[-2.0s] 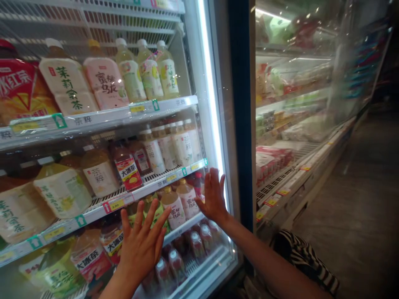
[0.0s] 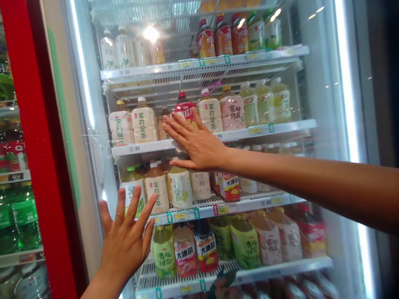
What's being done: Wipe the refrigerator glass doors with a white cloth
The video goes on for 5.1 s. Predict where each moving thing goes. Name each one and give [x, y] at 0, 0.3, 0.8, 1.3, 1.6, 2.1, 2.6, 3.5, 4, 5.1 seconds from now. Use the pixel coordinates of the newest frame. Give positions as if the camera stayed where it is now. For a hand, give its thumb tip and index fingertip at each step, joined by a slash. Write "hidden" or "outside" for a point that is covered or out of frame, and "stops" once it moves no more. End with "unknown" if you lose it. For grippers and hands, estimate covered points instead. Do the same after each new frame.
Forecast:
small white cloth: [207, 160] [191, 159] [248, 145] [308, 130] [337, 114] [270, 138] [234, 134] [170, 126] hidden hidden
left hand: [154, 219]/[156, 197] [165, 207]/[170, 184] [208, 179]/[222, 153] [244, 162]/[259, 137] [247, 158]/[263, 133] [218, 158]/[235, 130] [164, 169]/[170, 144] [144, 177]/[145, 152] [189, 164]/[198, 138] [235, 162]/[245, 136]
right hand: [167, 176]/[160, 136] [202, 208]/[181, 170] [253, 144]/[269, 102] [290, 141]/[310, 103] [315, 129]/[343, 92] [260, 157]/[271, 115] [200, 185]/[181, 147] [177, 168]/[161, 131] [234, 136]/[239, 93] [264, 155]/[280, 115]

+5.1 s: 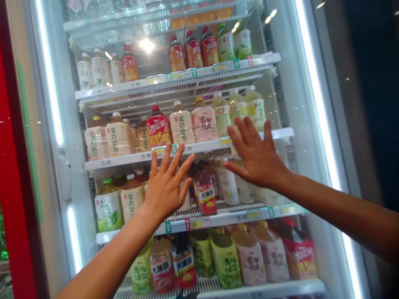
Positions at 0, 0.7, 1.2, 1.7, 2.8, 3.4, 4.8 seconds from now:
left hand: [190, 180]/[195, 156] [124, 229]/[119, 210] [116, 258]/[113, 237] [157, 253]/[147, 231] [238, 255]/[244, 233] [194, 275]/[192, 251] [185, 295]/[183, 270]
right hand: [218, 173]/[225, 135] [141, 246]/[130, 204] [140, 234]/[138, 192] [187, 266]/[190, 225] [283, 227]/[311, 199] [242, 266]/[264, 239] [218, 296]/[227, 264]

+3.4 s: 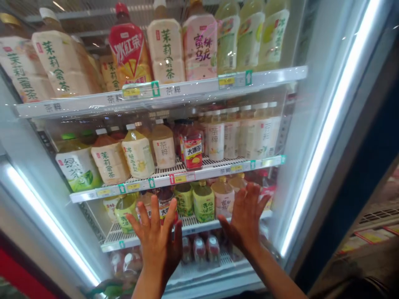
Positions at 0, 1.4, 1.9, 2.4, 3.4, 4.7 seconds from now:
small white cloth: hidden hidden hidden hidden [159, 188] [141, 211]
left hand: [175, 219]/[173, 202] [166, 233]/[163, 217] [196, 227]/[203, 210] [207, 223]/[213, 207] [119, 237]/[109, 225] [103, 229]/[87, 216]
right hand: [219, 208]/[246, 184] [195, 229]/[206, 207] [240, 207]/[267, 192] [271, 193]/[308, 177] [147, 224]/[141, 194] [156, 238]/[125, 216]

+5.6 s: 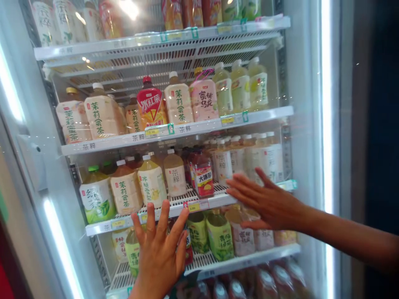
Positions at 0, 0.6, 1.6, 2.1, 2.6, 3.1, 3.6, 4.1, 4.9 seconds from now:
small white cloth: hidden hidden hidden [126, 153] [98, 155] [72, 157] hidden hidden hidden
left hand: [182, 230]/[188, 211] [196, 220]/[202, 199] [164, 203]/[170, 179] [110, 224]/[102, 200] [95, 238]/[85, 216] [89, 244]/[74, 226] [117, 227]/[111, 206] [143, 215]/[142, 194] [185, 199]/[194, 174]
right hand: [237, 225]/[224, 195] [258, 223]/[259, 192] [200, 158]/[212, 108] [140, 208]/[113, 160] [129, 227]/[84, 191] [84, 192]/[51, 169] [146, 190]/[122, 153] [159, 205]/[135, 169] [210, 178]/[214, 129]

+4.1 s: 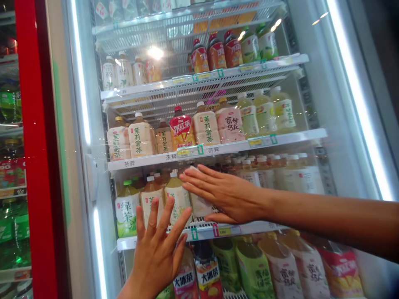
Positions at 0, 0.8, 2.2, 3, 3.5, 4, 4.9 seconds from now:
left hand: [185, 231]/[191, 209] [226, 219]/[238, 194] [231, 248]/[237, 221] [160, 276]/[158, 252] [177, 267]/[176, 245] [237, 264]/[243, 242] [261, 264]/[270, 238]
right hand: [200, 222]/[178, 185] [250, 199]/[256, 153] [264, 256]/[274, 219] [170, 281]/[177, 238] [193, 263]/[200, 224] [262, 255]/[284, 226] [317, 264]/[344, 235]

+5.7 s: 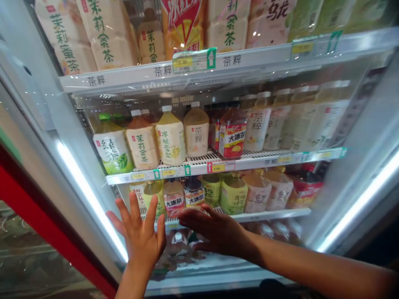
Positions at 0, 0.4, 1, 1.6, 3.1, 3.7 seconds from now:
small white cloth: hidden [160, 201] [156, 169] [251, 111] hidden [200, 174]
left hand: [159, 212]/[156, 196] [141, 217]/[136, 204] [136, 213]/[130, 201] [161, 199]/[166, 182] [255, 176]/[304, 149] [171, 182]/[180, 158]
right hand: [189, 237]/[175, 214] [170, 221]/[148, 210] [172, 206]/[147, 179] [232, 190]/[223, 148] [321, 167]/outside [220, 208]/[189, 178]

